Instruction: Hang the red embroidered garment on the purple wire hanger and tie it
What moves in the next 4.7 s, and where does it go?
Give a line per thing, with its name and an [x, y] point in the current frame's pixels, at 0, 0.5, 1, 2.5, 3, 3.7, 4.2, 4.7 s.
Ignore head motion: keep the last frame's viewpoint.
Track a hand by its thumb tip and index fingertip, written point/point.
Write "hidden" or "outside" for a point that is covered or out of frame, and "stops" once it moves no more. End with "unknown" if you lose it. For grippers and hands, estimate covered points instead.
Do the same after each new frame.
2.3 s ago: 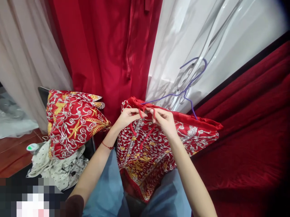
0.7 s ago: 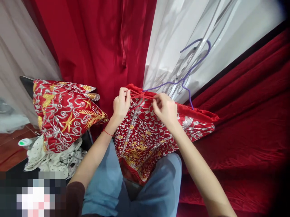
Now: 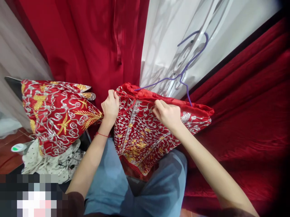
red embroidered skirt with ties: [150, 128] [152, 131] [153, 129] [156, 131] [155, 129] [154, 128] [154, 129] [152, 135]
left hand: [117, 93]/[117, 93] [131, 102]/[127, 94] [130, 102]/[128, 100] [123, 96]/[121, 95] [118, 96]/[114, 95] [128, 91]/[123, 87] [131, 90]/[130, 89] [130, 89]/[128, 87]
right hand: [156, 106]/[155, 106] [147, 104]/[146, 99] [138, 95]/[135, 95] [147, 101]/[146, 101] [149, 101]/[148, 103] [171, 108]/[169, 105] [203, 115]/[203, 116] [204, 111]/[204, 114]

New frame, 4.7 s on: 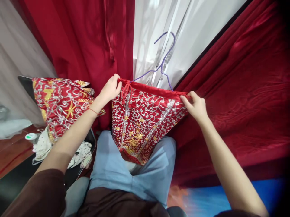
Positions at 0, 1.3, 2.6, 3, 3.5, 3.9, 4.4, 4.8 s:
red embroidered skirt with ties: [143, 119] [139, 120] [148, 127] stops
red and gold embroidered top: [61, 104] [61, 104] [122, 128] [126, 138] [137, 149] [127, 174] [124, 153] [117, 151]
left hand: [122, 82]/[121, 81] [101, 107]/[109, 105] [125, 151]/[121, 149] [127, 141]/[119, 129] [108, 135]/[108, 135] unknown
right hand: [182, 96]/[185, 99] [174, 103]/[178, 97] [116, 155]/[128, 130] [134, 152]/[132, 147] [165, 144]/[162, 140] [177, 158]/[178, 153] [145, 152]/[146, 150] [128, 154]/[133, 151]

